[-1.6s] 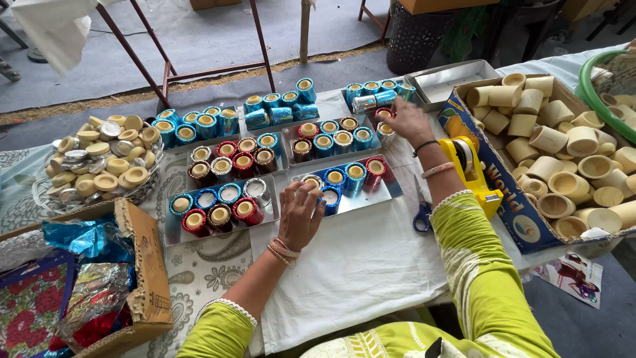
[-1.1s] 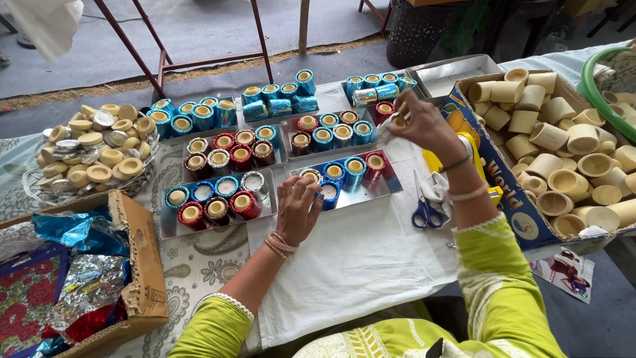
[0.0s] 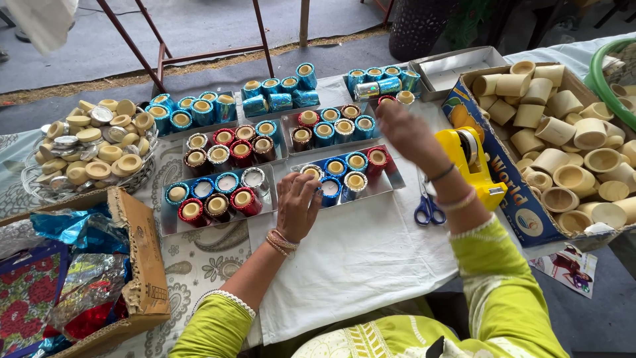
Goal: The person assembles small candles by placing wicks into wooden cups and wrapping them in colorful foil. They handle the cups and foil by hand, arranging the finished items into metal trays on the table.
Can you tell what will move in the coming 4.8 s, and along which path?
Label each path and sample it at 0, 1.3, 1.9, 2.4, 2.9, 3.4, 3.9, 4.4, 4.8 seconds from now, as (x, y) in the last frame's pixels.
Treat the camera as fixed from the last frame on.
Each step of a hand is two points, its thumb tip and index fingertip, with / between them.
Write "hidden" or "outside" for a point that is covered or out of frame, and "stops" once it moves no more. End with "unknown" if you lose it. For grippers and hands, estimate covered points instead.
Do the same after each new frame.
red foil-wrapped candle: (386, 103) (399, 125) (384, 172) (379, 177) (377, 177) (376, 185) stops
silver foil-wrapped candle: (404, 100) (404, 100) (404, 100) (404, 100) (404, 100) (404, 100) (404, 100) (402, 103) (420, 104)
left hand: (320, 192)/(319, 184) (315, 189)/(314, 180) (305, 185)/(304, 174) (305, 185)/(305, 175) (307, 184)/(307, 178) (316, 188)/(314, 186) (318, 200)/(313, 202) (320, 203)/(314, 208) (322, 206)/(315, 211)
right hand: (380, 119)/(380, 114) (398, 132)/(412, 109) (386, 182)/(386, 157) (380, 191)/(377, 160) (374, 190)/(376, 162) (383, 169)/(385, 155) (410, 121)/(414, 113) (395, 98)/(411, 89) (414, 106)/(426, 92)

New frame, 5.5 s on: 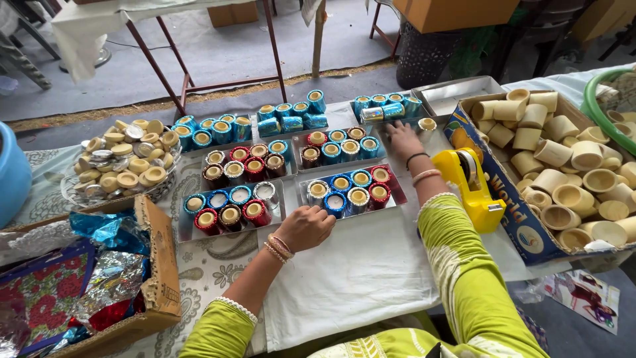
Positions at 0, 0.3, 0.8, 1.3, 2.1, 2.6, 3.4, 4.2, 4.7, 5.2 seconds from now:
silver foil-wrapped candle: (358, 200) (358, 200) (358, 200) (358, 200) (358, 200) (358, 200) (358, 200) (358, 200) (358, 200) (370, 196)
red foil-wrapped candle: (379, 196) (379, 196) (379, 196) (379, 196) (379, 196) (379, 196) (379, 196) (379, 196) (379, 196) (392, 190)
metal tray of turquoise candles with one silver: (388, 109) (388, 109) (388, 109) (388, 110) (378, 110) (362, 111) (355, 112) (347, 111) stops
left hand: (330, 223)/(321, 226) (329, 223)/(321, 226) (330, 230)/(323, 230) (332, 229)/(324, 232) (331, 228)/(323, 231) (332, 229)/(324, 232) (328, 226)/(324, 228) (333, 232)/(327, 233) (336, 234)/(332, 235) (341, 222)/(335, 225)
right hand: (393, 136)/(387, 126) (405, 128)/(405, 116) (411, 109)/(414, 105) (404, 118)/(407, 114) (401, 120)/(401, 116) (377, 121)/(386, 114) (384, 112)/(386, 108) (418, 133)/(419, 123) (408, 137)/(411, 119) (414, 132)/(420, 112)

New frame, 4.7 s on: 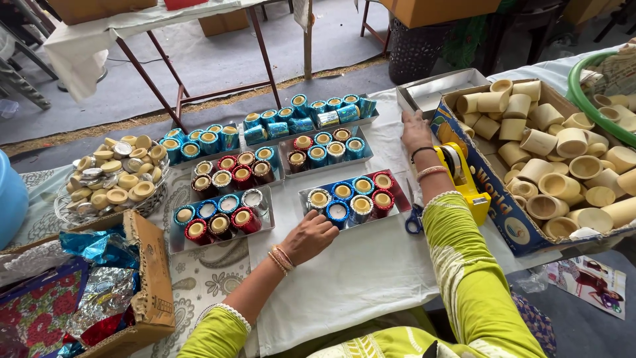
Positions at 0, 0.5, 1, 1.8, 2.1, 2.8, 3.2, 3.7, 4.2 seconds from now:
metal tray of mixed-colour foil candles: (354, 199) (353, 186) (324, 162) (349, 118) (354, 110) (391, 120) stops
silver foil-wrapped candle: (361, 208) (362, 195) (335, 170) (361, 125) (364, 118) (402, 126) (403, 127) (403, 122) (403, 119)
red foil-wrapped candle: (382, 203) (383, 188) (354, 161) (381, 114) (384, 107) (417, 121) stops
silver foil-wrapped candle: hidden (409, 126) (396, 189) (388, 194) stops
empty metal tray: (443, 89) (443, 89) (443, 89) (446, 91) (446, 89) (465, 83) (467, 80) (447, 83) (447, 83)
left hand: (332, 235)/(329, 236) (337, 222)/(331, 226) (316, 203)/(308, 207) (343, 156)/(336, 160) (348, 148)/(342, 150) (379, 144)/(380, 145) (380, 143)/(381, 144) (379, 141)/(384, 140) (381, 136)/(385, 136)
right hand: (403, 134)/(405, 116) (405, 129)/(410, 108) (394, 197)/(393, 177) (409, 108)/(414, 106) (420, 105)/(425, 103) (428, 109)/(441, 101) (430, 89)/(442, 75) (400, 128)/(400, 126) (399, 136)/(400, 130)

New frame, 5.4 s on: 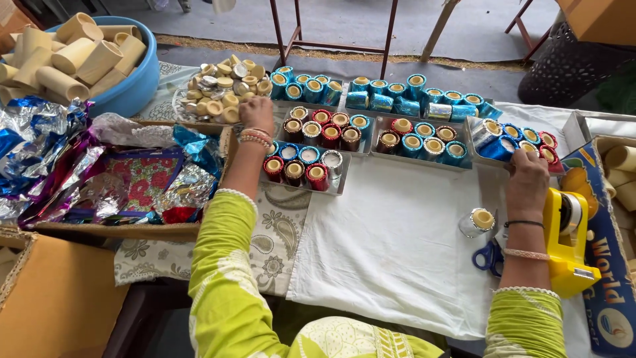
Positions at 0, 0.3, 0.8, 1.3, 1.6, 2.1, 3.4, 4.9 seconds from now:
metal tray of upright turquoise candles: (306, 89) (306, 89) (310, 89) (309, 89) (309, 88) (309, 88) (300, 87) (292, 86)
left hand: (262, 109)/(256, 108) (251, 114)/(248, 115) (285, 98)/(289, 99) (290, 100)/(293, 100) (294, 96)/(297, 95) (297, 101)/(299, 102) (335, 99)/(341, 96) (330, 87)/(330, 83)

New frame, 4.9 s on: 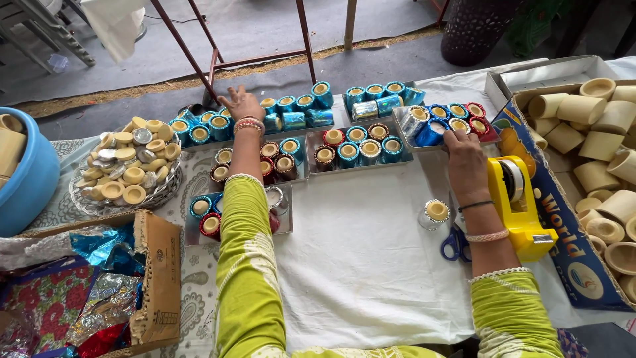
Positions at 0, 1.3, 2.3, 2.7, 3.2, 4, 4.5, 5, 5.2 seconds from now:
metal tray of mixed-colour foil candles: (445, 126) (446, 126) (441, 125) (441, 126) (437, 123) (432, 119) stops
silver foil-wrapped candle: (458, 127) (460, 128) (457, 127) (455, 128) (452, 123) (448, 113) (450, 106) stops
red foil-wrapped candle: (479, 127) (479, 129) (477, 127) (475, 128) (472, 122) (452, 100) (449, 91) stops
metal tray of turquoise candles with one silver: (383, 102) (383, 102) (364, 102) stops
left hand: (251, 111)/(251, 106) (325, 100)/(329, 103) (325, 105)/(326, 105) (397, 141)/(405, 125) (397, 145)/(404, 144) (441, 163)/(446, 161) (462, 157)/(461, 153) (447, 156)/(449, 156) (442, 154)/(442, 154)
right hand: (447, 144)/(448, 141) (448, 144)/(447, 140) (452, 149)/(444, 137) (451, 147)/(441, 137) (450, 145)/(443, 133) (463, 133)/(474, 121) (493, 123)/(487, 114) (498, 125)/(493, 116) (494, 122)/(485, 116)

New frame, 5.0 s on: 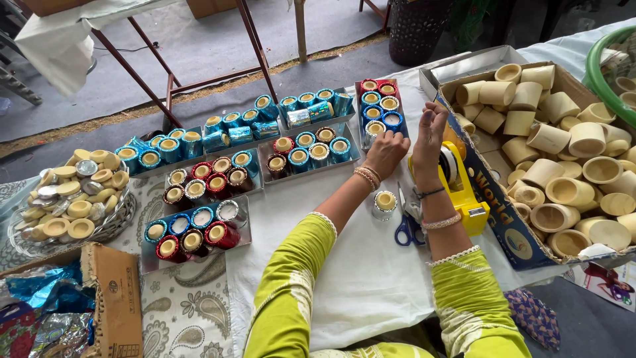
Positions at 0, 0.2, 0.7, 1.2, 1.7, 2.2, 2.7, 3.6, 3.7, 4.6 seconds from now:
red foil-wrapped candle: (387, 91) (387, 91) (378, 88) stops
left hand: (396, 149)/(398, 148) (392, 148)/(392, 148) (401, 145)/(402, 143) (353, 181)/(345, 181) (332, 209)/(330, 206) (330, 212)/(328, 208) (329, 209)/(327, 205) (327, 209)/(324, 205) (328, 209)/(325, 205) (332, 213)/(330, 209)
right hand: (429, 114)/(426, 107) (426, 112)/(421, 107) (427, 112)/(422, 103) (416, 112)/(413, 104) (402, 59)/(395, 45) (371, 67)/(361, 60) (349, 74)/(352, 71) (345, 71)/(346, 72) (345, 74)/(346, 73) (399, 54)/(396, 59)

